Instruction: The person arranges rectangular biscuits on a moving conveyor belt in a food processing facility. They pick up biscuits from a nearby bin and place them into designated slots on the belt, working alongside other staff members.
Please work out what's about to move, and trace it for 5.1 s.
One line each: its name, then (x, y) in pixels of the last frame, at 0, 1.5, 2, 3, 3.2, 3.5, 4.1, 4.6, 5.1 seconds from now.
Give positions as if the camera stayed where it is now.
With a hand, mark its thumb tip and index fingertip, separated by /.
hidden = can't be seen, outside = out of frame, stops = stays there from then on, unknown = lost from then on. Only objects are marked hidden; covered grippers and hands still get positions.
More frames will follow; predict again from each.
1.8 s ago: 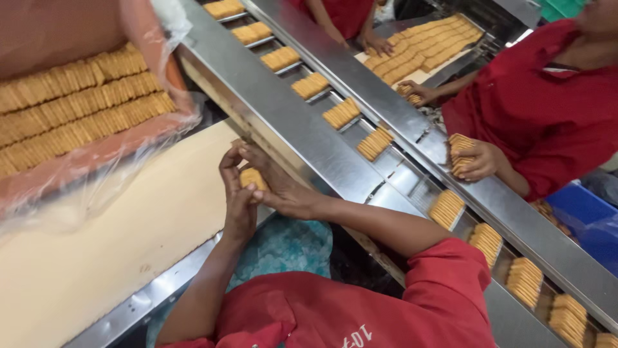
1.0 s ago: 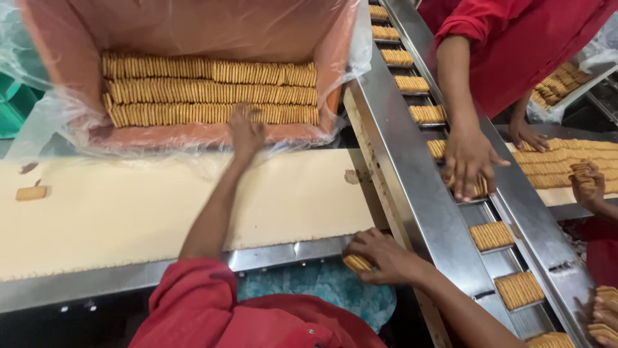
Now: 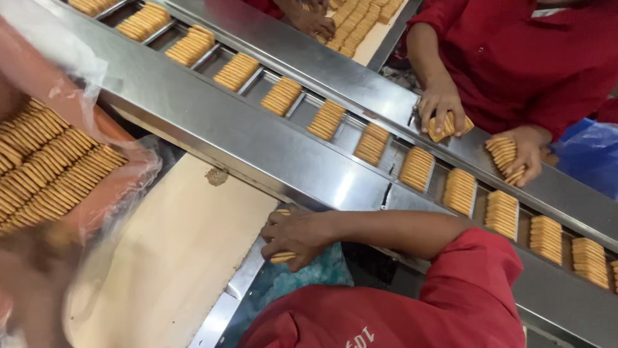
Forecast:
stack of rectangular biscuits: (283, 247) (286, 261) (285, 261) (285, 262) (286, 261) (277, 263) (379, 151) (328, 138) (301, 126)
stack of rectangular biscuits: hidden (178, 273) (181, 274) (181, 276) (182, 275) (184, 264) (170, 256) (185, 233) (254, 208)
right hand: (295, 269)/(272, 260) (295, 272)/(275, 261) (295, 272)/(274, 260) (295, 273)/(273, 260) (295, 272)/(273, 260) (279, 271)/(253, 261) (372, 163)/(366, 139) (320, 144)/(317, 132) (260, 226)/(240, 192)

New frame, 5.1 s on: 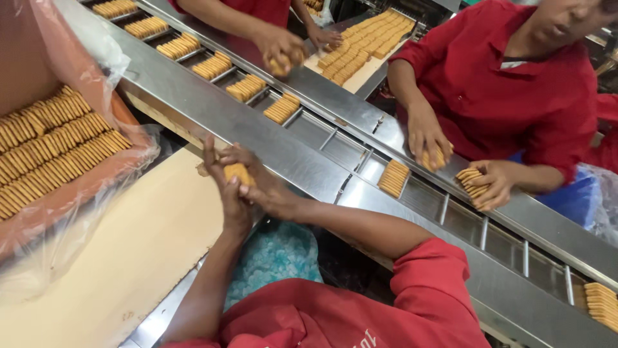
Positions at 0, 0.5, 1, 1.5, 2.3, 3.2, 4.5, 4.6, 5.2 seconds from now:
stack of rectangular biscuits: (238, 176) (295, 110) hidden hidden hidden hidden hidden hidden hidden
stack of rectangular biscuits: hidden hidden hidden (25, 126) (182, 147) (320, 124) hidden hidden hidden
stack of rectangular biscuits: hidden hidden hidden hidden hidden hidden (48, 108) (46, 111) (266, 164)
left hand: (235, 179)/(212, 140) (240, 209)/(226, 187) (84, 181)/(69, 168) (71, 126)/(38, 109) (195, 157)/(175, 128) (226, 182)/(215, 162) (74, 119)/(27, 97) (67, 126)/(30, 106) (263, 175)/(239, 126)
right hand: (241, 192)/(226, 162) (292, 120)/(287, 100) (221, 131)/(220, 128) (198, 196)/(189, 190) (188, 151)/(168, 115) (318, 135)/(312, 117) (183, 192)/(170, 185) (176, 188)/(155, 170) (265, 179)/(251, 149)

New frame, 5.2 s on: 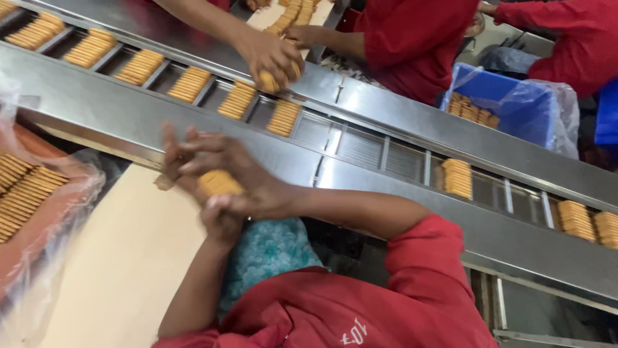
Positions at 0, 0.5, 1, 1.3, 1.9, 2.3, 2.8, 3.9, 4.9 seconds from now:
stack of rectangular biscuits: (220, 185) (322, 142) hidden hidden hidden hidden hidden hidden hidden
stack of rectangular biscuits: hidden hidden hidden outside outside (29, 290) (212, 198) hidden hidden
left hand: (219, 199)/(178, 148) (312, 185)/(308, 159) outside outside unknown
right hand: (223, 201)/(198, 172) (320, 150)/(317, 137) (241, 149)/(234, 134) (185, 203)/(166, 192) (169, 195)/(146, 189) (175, 211)/(142, 186) (211, 214)/(185, 189) (219, 167)/(214, 161) (184, 220)/(159, 206)

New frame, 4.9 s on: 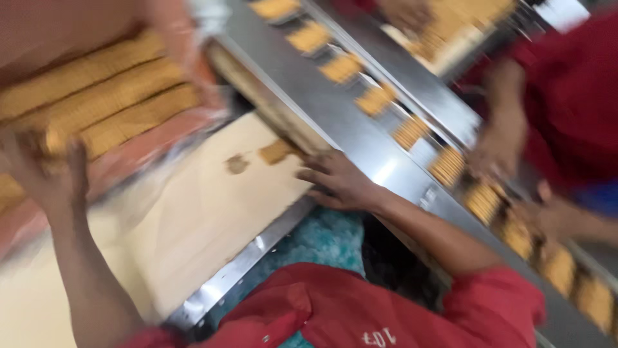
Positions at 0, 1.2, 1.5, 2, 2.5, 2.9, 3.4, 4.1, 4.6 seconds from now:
stack of rectangular biscuits: (53, 141) (310, 218) (310, 215) (325, 223) (338, 232) (337, 225) (345, 192) (464, 166) (460, 155)
stack of rectangular biscuits: hidden (21, 98) (21, 105) (204, 210) (213, 207) (207, 209) (199, 210) (254, 167) (415, 194)
left hand: (80, 147)/(41, 135) (62, 103)/(41, 78) (67, 103)/(38, 86) (211, 226)/(206, 199) (222, 212)/(209, 195) (217, 213)/(205, 203) (206, 213)/(196, 193) (261, 178)/(253, 161) (416, 200)/(405, 149)
right hand: (313, 196)/(301, 175) (317, 231)/(299, 211) (321, 230)/(300, 209) (326, 252)/(305, 235) (338, 260)/(314, 246) (335, 256)/(314, 246) (326, 241)/(313, 239) (451, 174)/(451, 158) (428, 207)/(414, 168)

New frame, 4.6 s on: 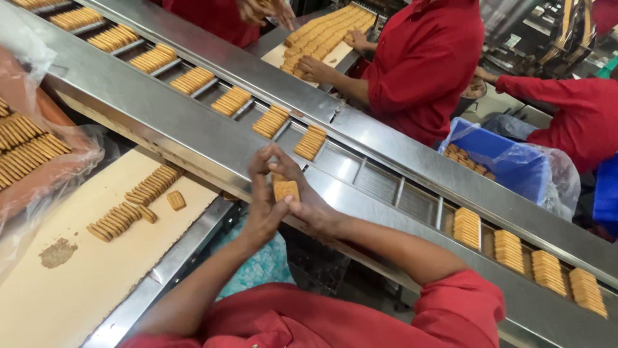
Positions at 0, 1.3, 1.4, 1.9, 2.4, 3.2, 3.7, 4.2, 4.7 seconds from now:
stack of rectangular biscuits: (153, 186) (153, 186) (152, 197) (136, 212) (119, 224) (243, 142) (339, 163) hidden hidden
stack of rectangular biscuits: (113, 222) (98, 236) (98, 232) (84, 243) (69, 251) (67, 250) (91, 211) (174, 166) (162, 234)
left hand: (289, 195)/(266, 151) (124, 247)/(81, 221) (120, 245)/(90, 222) (102, 252)/(77, 231) (97, 245)/(76, 240) (83, 247)/(54, 252) (99, 211)/(80, 207) (174, 174)/(158, 134) (148, 193)/(116, 178)
right hand: (296, 198)/(279, 166) (145, 204)/(118, 179) (152, 201)/(129, 181) (133, 236)/(96, 212) (106, 251)/(86, 229) (234, 168)/(221, 152) (329, 166)/(327, 157) (168, 177)/(156, 142) (172, 246)/(154, 228)

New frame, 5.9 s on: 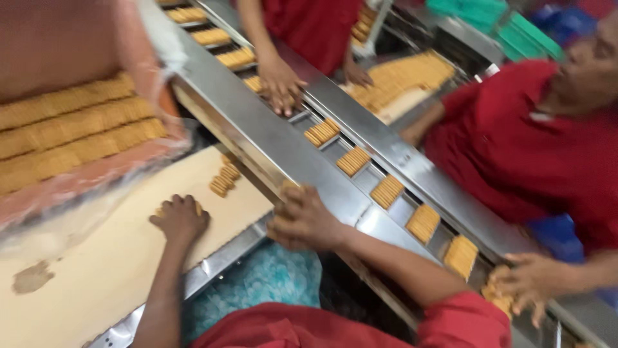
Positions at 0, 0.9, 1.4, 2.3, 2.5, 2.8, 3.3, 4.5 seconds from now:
stack of rectangular biscuits: (285, 205) (298, 191) (376, 175) hidden hidden hidden hidden hidden
stack of rectangular biscuits: (182, 208) (174, 213) (175, 220) (258, 198) (260, 209) (258, 212) (258, 213) (263, 205)
small bunch of biscuits: (224, 181) (224, 181) (224, 181) (224, 181) (224, 181) (198, 197) (176, 207) (201, 199)
single rectangular biscuit: hidden hidden hidden (111, 291) (111, 291) (111, 291) (109, 251) hidden
left hand: (204, 214)/(191, 203) (193, 222)/(177, 206) (192, 229)/(175, 213) (245, 200)/(239, 166) (229, 210)/(197, 189) (209, 214)/(186, 184) (141, 250)/(137, 240) (206, 204)/(194, 194)
right hand: (277, 239)/(272, 225) (289, 223)/(287, 209) (368, 182)/(370, 167) (252, 210)/(244, 189) (256, 219)/(248, 198) (254, 221)/(246, 202) (258, 223)/(249, 203) (269, 225)/(249, 202)

